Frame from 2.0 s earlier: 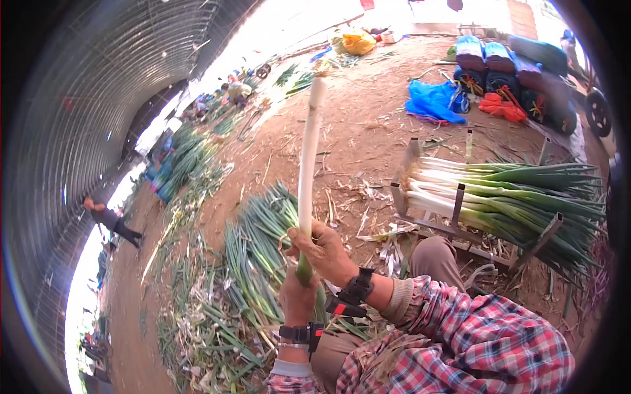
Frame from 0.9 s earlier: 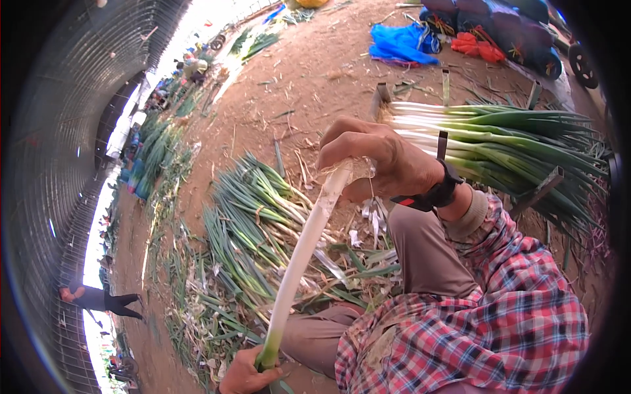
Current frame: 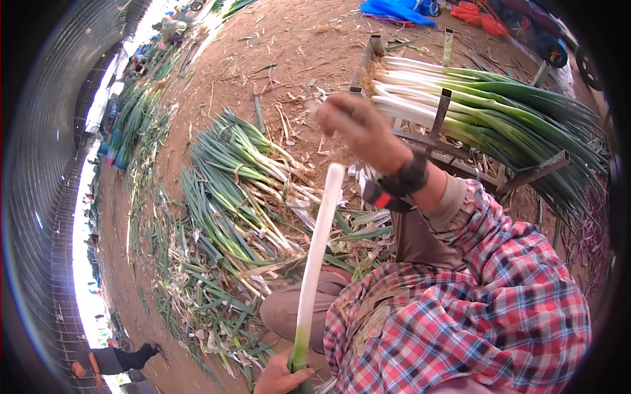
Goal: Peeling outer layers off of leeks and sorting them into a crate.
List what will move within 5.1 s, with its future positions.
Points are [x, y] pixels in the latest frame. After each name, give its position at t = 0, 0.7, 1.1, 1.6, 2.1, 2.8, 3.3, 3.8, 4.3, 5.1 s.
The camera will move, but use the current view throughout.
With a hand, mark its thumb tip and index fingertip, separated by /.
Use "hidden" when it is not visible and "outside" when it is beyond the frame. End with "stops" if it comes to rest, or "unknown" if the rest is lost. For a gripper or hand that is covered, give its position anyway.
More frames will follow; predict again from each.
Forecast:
long white leek with green leaves: [302, 340] [247, 212] outside [471, 65] [468, 75] hidden hidden hidden hidden hidden
leek with curved white stem: hidden hidden hidden hidden hidden hidden [257, 157] [257, 157] [257, 171] [211, 251]
left hand: [312, 369]/[305, 362] [243, 254]/[227, 240] [250, 221]/[232, 165] [317, 220]/[307, 200] [329, 231]/[326, 211] [320, 230]/[312, 210] [283, 233]/[280, 220] [265, 222]/[269, 215] [268, 231]/[271, 223] [173, 271]/[193, 236]
right hand: [320, 127]/[319, 127] [227, 262]/[216, 242] unknown

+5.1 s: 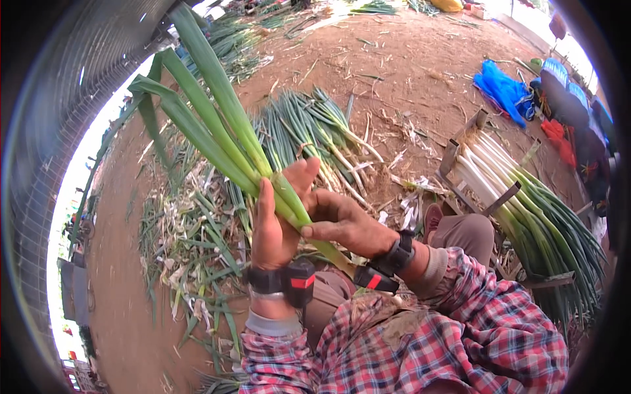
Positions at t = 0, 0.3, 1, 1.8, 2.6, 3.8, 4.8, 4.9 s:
leek with curved white stem: [281, 192] [292, 200] [242, 185] [252, 225] [228, 265] [232, 286] [234, 277] [233, 277]
left hand: [257, 180]/[300, 163] [272, 185]/[305, 167] [206, 178]/[243, 161] [213, 198]/[227, 178] [173, 253]/[195, 220] [177, 276]/[194, 249] [215, 264]/[223, 243] [205, 269]/[216, 252]
right hand: [306, 233]/[301, 218] [300, 231]/[302, 210] [407, 269]/[402, 258] [314, 267]/[313, 254] [310, 270]/[315, 260] [291, 289]/[292, 281] [298, 256]/[300, 264] [303, 242]/[303, 259]

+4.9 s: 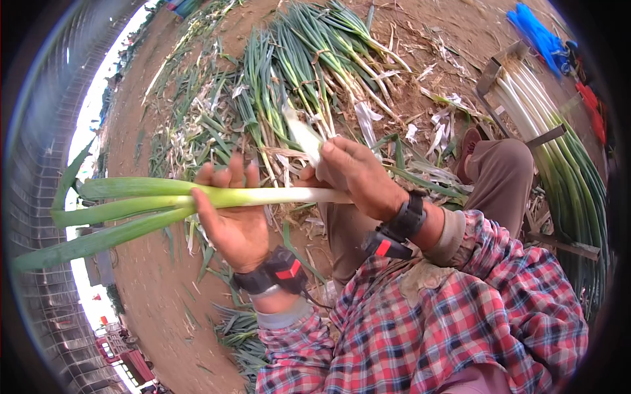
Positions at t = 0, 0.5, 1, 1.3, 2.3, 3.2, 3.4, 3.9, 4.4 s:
leek with curved white stem: [237, 197] [221, 217] [213, 202] [211, 195] [206, 200] [202, 222] [189, 217] [177, 218] [206, 222]
left hand: [193, 193]/[206, 167] [148, 221]/[157, 199] [143, 203]/[152, 176] [158, 196]/[169, 151] [154, 201]/[172, 147] [124, 205]/[139, 201] [119, 219]/[132, 212] [102, 216]/[118, 214] [125, 224]/[125, 208]
right hand: [321, 145]/[321, 167] [359, 181]/[352, 157] [327, 208]/[331, 199] [329, 190]/[334, 190] [329, 231]/[332, 216] [436, 211]/[431, 214] [477, 199]/[473, 195] [345, 206]/[338, 189] [342, 216]/[337, 202]

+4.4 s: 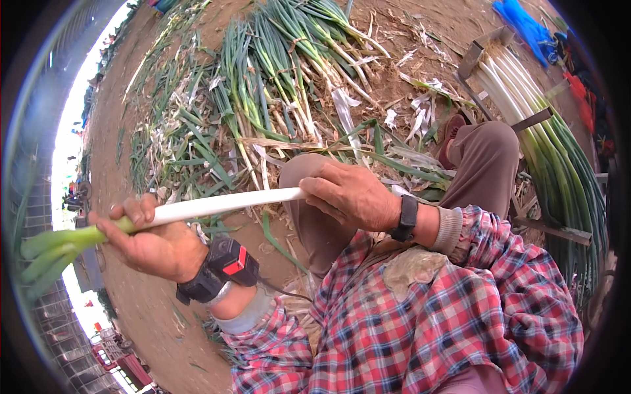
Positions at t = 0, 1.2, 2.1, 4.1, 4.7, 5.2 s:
leek with curved white stem: [173, 213] [173, 245] [195, 264] outside hidden hidden
left hand: [95, 220]/[96, 204] [89, 284]/[83, 250] [121, 274]/[126, 251] outside [194, 355]/[201, 354] [270, 107]/[279, 110]
right hand: [315, 202]/[309, 188] [341, 194]/[335, 184] [345, 184]/[344, 175] [309, 163]/[314, 161] [372, 72]/[380, 77] [377, 81]/[376, 85]

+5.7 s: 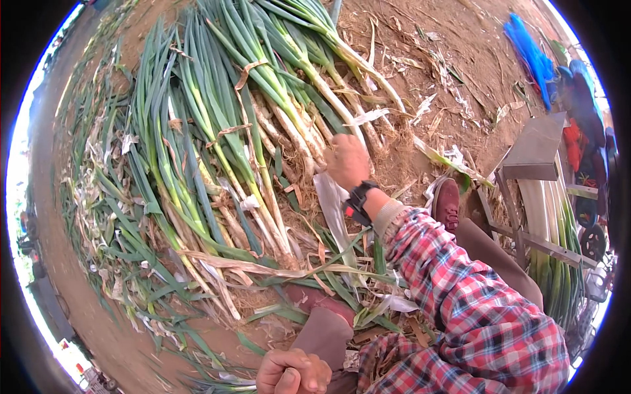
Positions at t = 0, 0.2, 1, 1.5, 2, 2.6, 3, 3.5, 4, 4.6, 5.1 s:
leek with bent green leaves: [309, 69] [321, 70] [309, 356] outside outside outside outside outside outside outside outside
left hand: [284, 375]/[305, 363] [283, 365]/[303, 355] [300, 353]/[298, 325] outside unknown
right hand: [325, 156]/[333, 149] [334, 140]/[342, 137] outside outside outside outside unknown

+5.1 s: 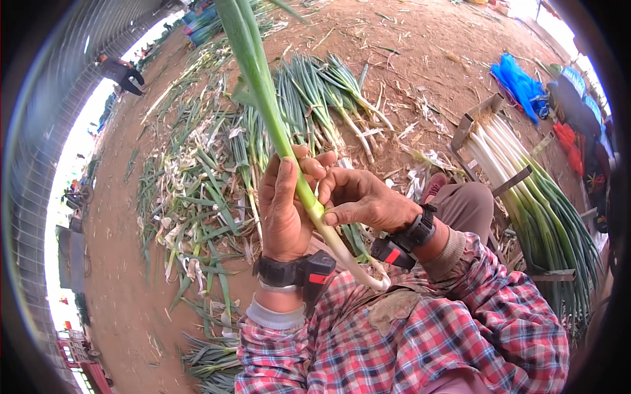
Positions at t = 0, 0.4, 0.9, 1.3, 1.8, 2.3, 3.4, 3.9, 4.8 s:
leek with bent green leaves: [291, 167] [284, 167] [278, 167] [276, 176] [243, 183] [255, 176] [218, 198] [216, 206] [223, 223]
left hand: [281, 162]/[302, 148] [275, 164]/[294, 148] [271, 166]/[287, 151] [261, 169]/[281, 156] [232, 165]/[240, 160] [236, 158]/[234, 135] [189, 180]/[195, 163] [184, 190]/[201, 166] [176, 212]/[212, 188]
right hand: [326, 220]/[325, 204] [317, 221]/[320, 209] [320, 223]/[322, 209] [319, 226]/[314, 216] [388, 247]/[387, 244] [303, 220]/[297, 189] [382, 228]/[375, 221] [313, 217]/[323, 212] [300, 225]/[304, 220]

